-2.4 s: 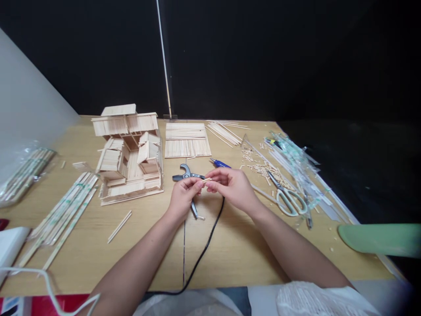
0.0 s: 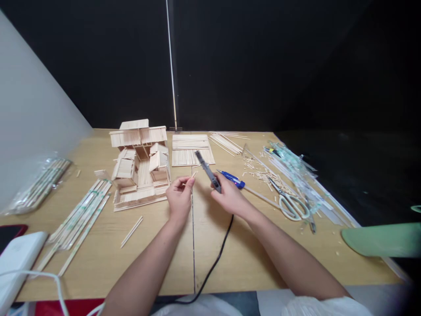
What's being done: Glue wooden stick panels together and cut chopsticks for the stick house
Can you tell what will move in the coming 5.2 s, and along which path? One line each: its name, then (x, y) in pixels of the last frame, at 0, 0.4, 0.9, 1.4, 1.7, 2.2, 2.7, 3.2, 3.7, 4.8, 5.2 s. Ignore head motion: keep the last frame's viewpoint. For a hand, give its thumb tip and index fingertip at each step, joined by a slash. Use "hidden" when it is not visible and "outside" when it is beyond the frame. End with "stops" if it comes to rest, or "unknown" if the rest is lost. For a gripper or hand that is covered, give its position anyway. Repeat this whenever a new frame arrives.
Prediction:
gray metal cutting pliers: (209, 173) (214, 186) (215, 186) (214, 188) (214, 193) (200, 210) stops
bunch of short wooden stick pieces: (193, 176) (198, 178) (200, 180) (200, 181) (197, 177) (197, 176) (203, 181) (196, 178) (187, 173) (197, 176) (194, 187)
left hand: (193, 178)/(192, 180) (197, 180)/(196, 182) (199, 182)/(199, 184) (201, 184)/(200, 186) (199, 179)/(197, 181) (197, 178)/(196, 181) (203, 182)/(203, 184) (197, 178)/(196, 182) (189, 174)/(190, 178) (201, 179)/(199, 184) (194, 186)/(193, 190)
right hand: (212, 192)/(208, 178) (215, 202)/(211, 200) (216, 199)/(220, 205) (215, 198)/(223, 207) (216, 205)/(220, 202) (196, 225)/(206, 198) (206, 179)/(207, 180) (203, 166)/(202, 169) (197, 168)/(197, 168) (198, 178)/(198, 174) (201, 177)/(201, 178)

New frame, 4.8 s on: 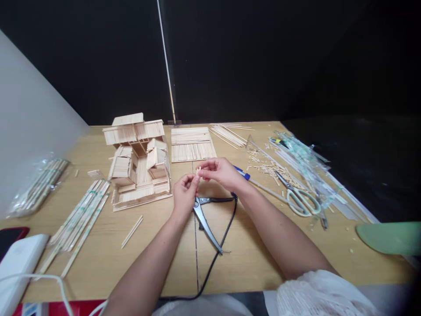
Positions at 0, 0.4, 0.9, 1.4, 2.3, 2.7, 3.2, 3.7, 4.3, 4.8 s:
gray metal cutting pliers: (202, 213) (202, 213) (202, 213) (202, 213) (202, 213) (202, 213) (198, 213) (220, 208) (242, 206) (239, 206)
bunch of short wooden stick pieces: (197, 173) (195, 184) (196, 177) (197, 176) (197, 175) (194, 170) (192, 168) (191, 169) (216, 187) (216, 186)
left hand: (201, 176)/(200, 181) (195, 183)/(194, 187) (194, 180)/(197, 180) (199, 177)/(198, 179) (199, 175)/(199, 179) (193, 174)/(195, 176) (190, 174)/(191, 176) (189, 175)/(191, 177) (212, 192)/(214, 192) (212, 192)/(214, 191)
right hand: (198, 175)/(198, 171) (201, 173)/(202, 174) (197, 174)/(199, 174) (198, 173)/(201, 174) (197, 172)/(200, 174) (197, 209)/(202, 183) (210, 224)/(206, 195) (232, 216)/(227, 208) (237, 204)/(232, 215) (236, 199)/(229, 215)

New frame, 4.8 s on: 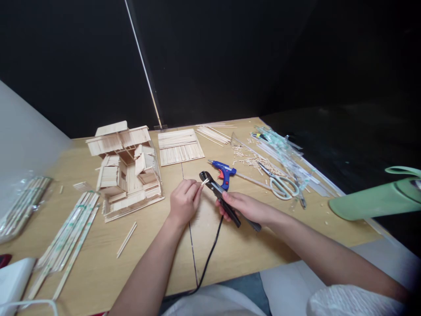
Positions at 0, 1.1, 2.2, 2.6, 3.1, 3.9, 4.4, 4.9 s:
gray metal cutting pliers: (222, 196) (221, 194) (225, 196) (235, 197) (253, 204) (257, 211) stops
bunch of short wooden stick pieces: (204, 183) (202, 182) (211, 188) (213, 188) (189, 174) (189, 174) (191, 175) (198, 177)
left hand: (201, 188)/(203, 187) (199, 188)/(201, 187) (209, 193)/(210, 195) (211, 194)/(212, 195) (190, 179)/(189, 180) (190, 179)/(190, 180) (192, 179)/(192, 180) (199, 181)/(199, 183)
right hand: (222, 191)/(219, 207) (218, 193)/(222, 210) (222, 204)/(232, 212) (233, 206)/(242, 208) (246, 215)/(257, 196) (315, 186)/(312, 187) (310, 188)/(310, 181) (220, 180)/(218, 179)

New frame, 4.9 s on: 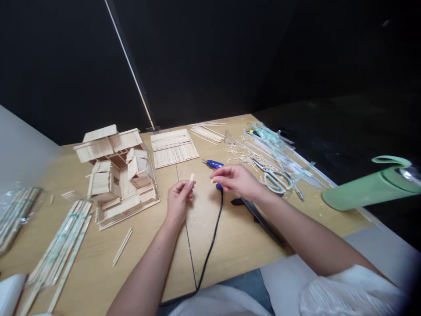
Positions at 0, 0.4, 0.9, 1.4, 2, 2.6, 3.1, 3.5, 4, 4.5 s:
right hand: (213, 180)/(212, 179) (197, 176)/(198, 176) (256, 156)/(252, 155) (244, 154)/(244, 154) (211, 174)/(209, 171) (200, 180)/(195, 174) (192, 183)/(195, 171) (191, 179)/(197, 170) (189, 178)/(198, 170) (201, 188)/(202, 172)

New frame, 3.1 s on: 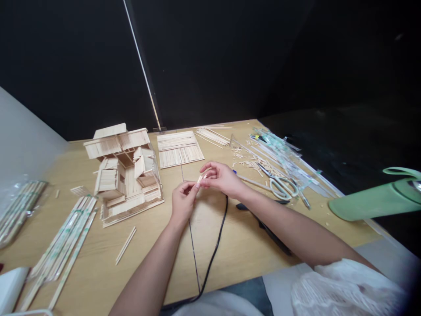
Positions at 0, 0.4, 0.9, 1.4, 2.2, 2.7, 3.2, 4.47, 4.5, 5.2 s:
gray metal cutting pliers: (258, 218) (258, 218) (258, 218) (258, 218) (254, 207) (222, 199) (222, 199) (257, 163) (255, 165) (253, 168)
bunch of short wooden stick pieces: (199, 180) (199, 179) (199, 179) (195, 177) (200, 180) (201, 184) (203, 184) (198, 182) (197, 183) (186, 190)
left hand: (200, 184)/(202, 187) (199, 183)/(200, 186) (199, 183)/(200, 186) (194, 182)/(195, 184) (197, 186)/(198, 187) (200, 189)/(201, 188) (201, 189)/(203, 189) (197, 187)/(197, 189) (196, 187)/(196, 190) (186, 193)/(181, 192)
right hand: (200, 184)/(202, 173) (199, 180)/(204, 172) (197, 179)/(206, 172) (208, 189)/(209, 174) (252, 221)/(244, 209) (217, 208)/(217, 209) (217, 206)/(220, 213) (251, 172)/(261, 162) (250, 174)/(261, 162) (248, 177)/(258, 163)

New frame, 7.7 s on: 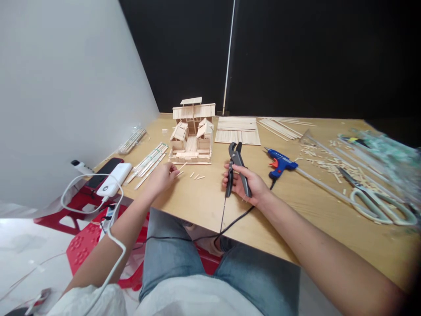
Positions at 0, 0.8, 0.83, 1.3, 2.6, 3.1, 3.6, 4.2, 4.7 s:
gray metal cutting pliers: (236, 166) (244, 154) (246, 154) (253, 150) (255, 153) (257, 152) (259, 152) (239, 157) (240, 163)
long wooden chopstick piece: (182, 167) (228, 160) (229, 160) (235, 159) (240, 159) (240, 158) (242, 158) (228, 146) (230, 147)
left hand: (179, 173)/(177, 175) (230, 167)/(225, 173) (233, 166)/(227, 172) (238, 165)/(233, 172) (236, 169)/(233, 167) (236, 169)/(234, 168) (237, 168)/(234, 171) (223, 157)/(223, 160) (223, 159)/(223, 163)
right hand: (231, 167)/(228, 167) (228, 169)/(235, 161) (229, 169)/(237, 160) (235, 164)/(242, 156) (238, 160)/(243, 155) (238, 160)/(244, 156) (237, 160)/(246, 155) (234, 167)/(233, 167) (235, 173)/(235, 174)

